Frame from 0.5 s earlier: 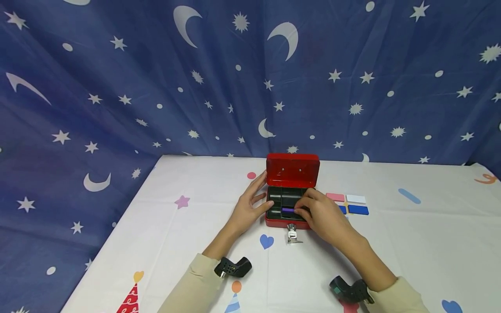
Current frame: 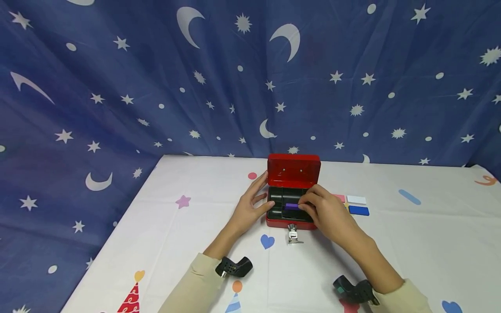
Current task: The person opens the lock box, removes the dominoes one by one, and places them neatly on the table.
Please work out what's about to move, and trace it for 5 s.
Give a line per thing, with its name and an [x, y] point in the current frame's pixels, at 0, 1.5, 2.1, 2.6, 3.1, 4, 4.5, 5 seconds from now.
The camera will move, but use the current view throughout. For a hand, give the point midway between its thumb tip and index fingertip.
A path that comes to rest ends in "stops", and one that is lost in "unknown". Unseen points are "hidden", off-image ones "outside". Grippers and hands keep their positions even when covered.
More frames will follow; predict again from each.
purple domino: [293, 206] [318, 205] [337, 205] [344, 208] [357, 212] [363, 224] stops
right hand: [299, 208] [325, 206] [342, 207] [350, 209] [362, 213] [367, 222] stops

